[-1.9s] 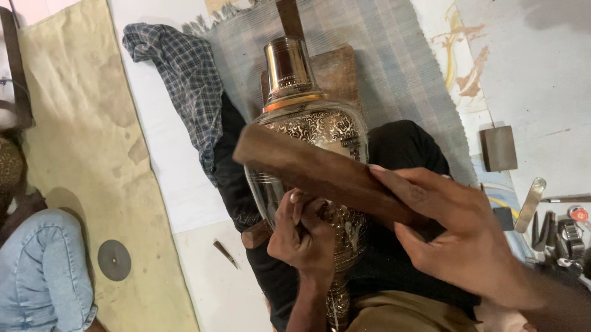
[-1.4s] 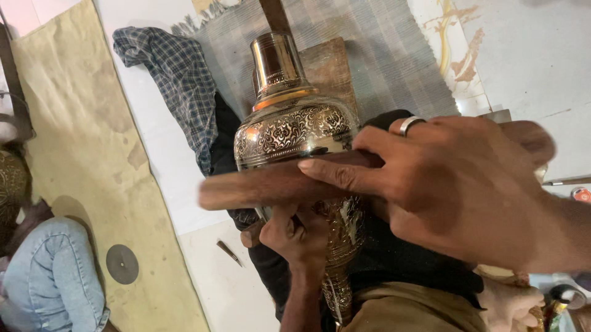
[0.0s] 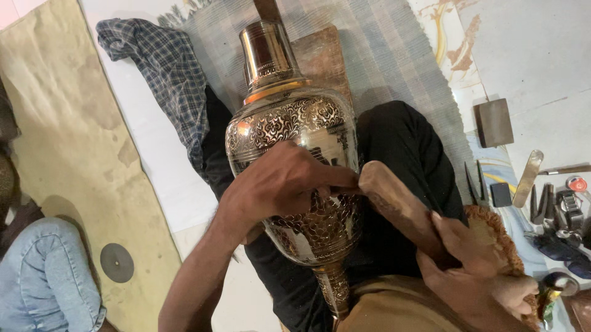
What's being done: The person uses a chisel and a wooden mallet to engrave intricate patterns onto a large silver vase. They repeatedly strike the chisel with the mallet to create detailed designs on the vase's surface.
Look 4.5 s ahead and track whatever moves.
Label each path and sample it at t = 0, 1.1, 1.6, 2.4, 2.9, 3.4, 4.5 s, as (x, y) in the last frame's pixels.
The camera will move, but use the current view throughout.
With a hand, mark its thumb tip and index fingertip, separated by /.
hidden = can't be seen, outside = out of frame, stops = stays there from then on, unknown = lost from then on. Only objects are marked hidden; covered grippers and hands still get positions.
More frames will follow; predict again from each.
flat wooden mallet: (411, 219) (360, 169) (331, 159) (307, 145) (391, 166) (407, 215) (381, 151)
slim engraving chisel: (340, 190) hidden (286, 186) (300, 184) (327, 171) (335, 188) hidden
left hand: (320, 177)/(358, 181) (294, 202)/(306, 177) (282, 194)/(267, 178) (291, 187)/(298, 165) (299, 189)/(327, 159) (317, 181)/(354, 174) (288, 196)/(292, 174)
right hand: (421, 257)/(434, 214) (409, 191)/(362, 143) (397, 191)/(348, 139) (379, 179)/(322, 114) (419, 221)/(415, 160) (420, 248)/(432, 211) (413, 175)/(331, 138)

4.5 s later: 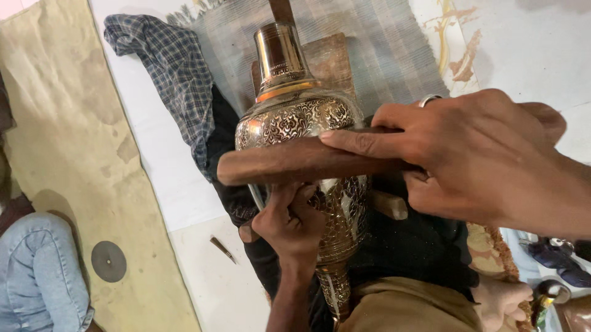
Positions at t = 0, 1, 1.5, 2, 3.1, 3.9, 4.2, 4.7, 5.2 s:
flat wooden mallet: (388, 149) (372, 147) (383, 153) (410, 212) (391, 158) (372, 153) (331, 145) (296, 151) (355, 139)
slim engraving chisel: hidden hidden (331, 169) (349, 186) hidden hidden (275, 181) (284, 182) (304, 175)
left hand: (295, 192)/(300, 170) (301, 186)/(303, 164) (307, 183)/(336, 156) (331, 177)/(367, 175) (288, 185)/(285, 164) (299, 188)/(302, 165) (292, 180)/(271, 169) (287, 194)/(265, 169) (288, 184)/(290, 161)
right hand: (418, 173)/(340, 136) (390, 176)/(318, 137) (426, 194)/(417, 142) (413, 255)/(427, 212) (423, 181)/(344, 139) (418, 172)/(334, 133) (395, 176)/(348, 121) (374, 169)/(290, 120) (393, 158)/(302, 127)

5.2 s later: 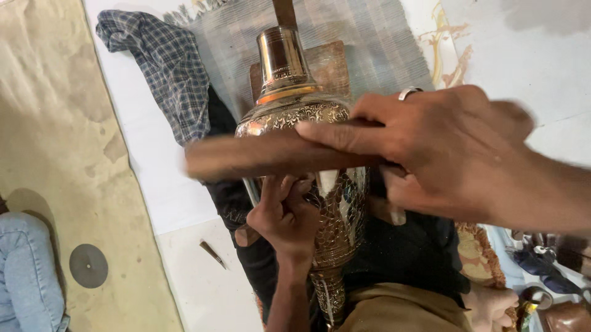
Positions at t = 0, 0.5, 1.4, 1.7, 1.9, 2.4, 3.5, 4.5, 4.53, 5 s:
flat wooden mallet: (358, 143) (389, 153) (434, 158) (380, 130) (344, 123) (252, 161) (269, 150) (408, 173) (411, 174) (434, 179)
slim engraving chisel: (304, 179) (324, 173) (337, 165) (313, 159) (295, 158) (288, 175) (278, 173) (324, 153) (324, 155) (335, 169)
left hand: (287, 187)/(291, 164) (311, 201)/(325, 160) (323, 167)/(353, 150) (301, 173)/(322, 148) (291, 176)/(294, 148) (280, 186)/(274, 167) (280, 192)/(268, 165) (304, 165)/(330, 148) (306, 166)/(332, 149) (319, 173)/(350, 162)
right hand: (393, 164)/(309, 129) (428, 199)/(405, 144) (420, 202)/(445, 156) (412, 176)/(394, 123) (399, 157)/(351, 105) (322, 172)/(232, 125) (327, 163)/(210, 129) (423, 224)/(422, 170) (425, 228)/(427, 175) (428, 222)/(453, 180)

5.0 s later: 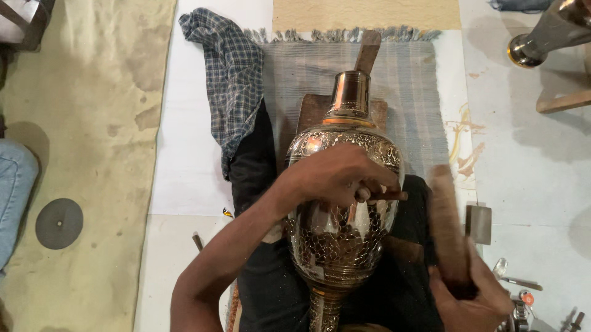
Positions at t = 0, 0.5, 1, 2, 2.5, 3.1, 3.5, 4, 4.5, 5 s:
flat wooden mallet: (450, 236) (422, 168) (396, 158) (411, 160) (390, 142) (468, 229) (444, 240) (524, 221) (428, 147) (404, 145)
slim engraving chisel: (382, 196) (359, 176) (342, 190) (347, 185) (350, 182) (363, 176) (384, 184) (391, 192) (359, 173) (347, 177)
left hand: (363, 196)/(401, 192) (347, 187)/(366, 158) (335, 200)/(331, 179) (337, 195)/(336, 179) (341, 185)/(354, 180) (349, 175)/(374, 156) (371, 185)/(401, 177) (369, 191)/(405, 186) (347, 182)/(362, 159) (332, 189)/(333, 172)
right hand: (435, 273)/(466, 241) (467, 209)/(448, 151) (450, 192)/(374, 133) (430, 194)/(343, 155) (455, 177)/(376, 118) (446, 272)/(471, 233) (434, 290)/(457, 251) (468, 268)/(499, 236) (475, 197)/(443, 137) (429, 169)/(353, 133)

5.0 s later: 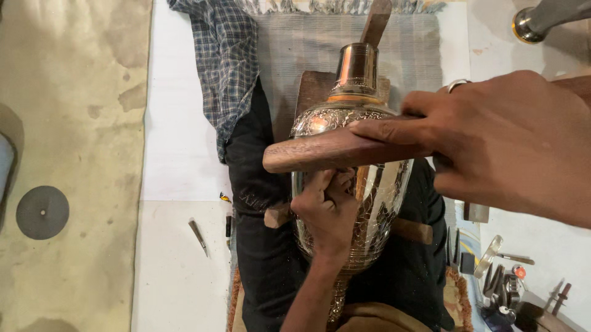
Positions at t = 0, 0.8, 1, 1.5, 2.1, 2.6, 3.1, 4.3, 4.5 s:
flat wooden mallet: (420, 131) (393, 136) (399, 137) (389, 127) (479, 213) (453, 178) (393, 117) (497, 186) (512, 217)
slim engraving chisel: (353, 162) (333, 169) (335, 166) (344, 157) (386, 168) (377, 160) (333, 157) (421, 174) (416, 184)
left hand: (335, 174)/(338, 157) (335, 173)/(329, 159) (336, 173)/(328, 159) (341, 158)/(349, 153) (356, 167)/(399, 156) (356, 166)/(384, 155) (326, 167)/(328, 146) (384, 164)/(423, 157) (399, 173)/(426, 177)
right hand: (446, 157)/(364, 116) (435, 163)/(351, 114) (430, 168)/(345, 122) (470, 159)/(414, 111) (447, 255)/(470, 216) (464, 215)/(484, 172) (477, 131)/(413, 95) (454, 238)/(479, 218) (452, 244)/(481, 233)

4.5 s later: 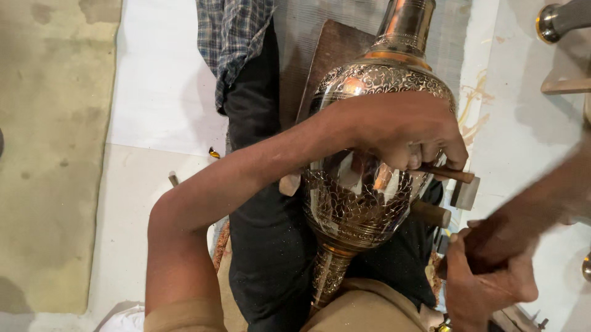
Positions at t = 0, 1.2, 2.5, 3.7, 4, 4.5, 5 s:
flat wooden mallet: (526, 217) (508, 226) (480, 168) (481, 199) (526, 238) (516, 214) (447, 138)
slim engraving chisel: (443, 172) (413, 174) (390, 130) (430, 162) (431, 186) (421, 169) (385, 147)
left hand: (426, 159)/(458, 167) (386, 167)/(421, 171) (385, 143)/(398, 112) (403, 159)/(441, 152) (407, 168)/(437, 181) (386, 163)/(427, 159) (360, 148)/(390, 131)
right hand: (459, 235)/(490, 228) (453, 249)/(490, 225) (448, 216)/(472, 168) (465, 239)/(492, 218) (449, 255)/(479, 239) (477, 244)/(516, 216) (479, 200)/(471, 134)

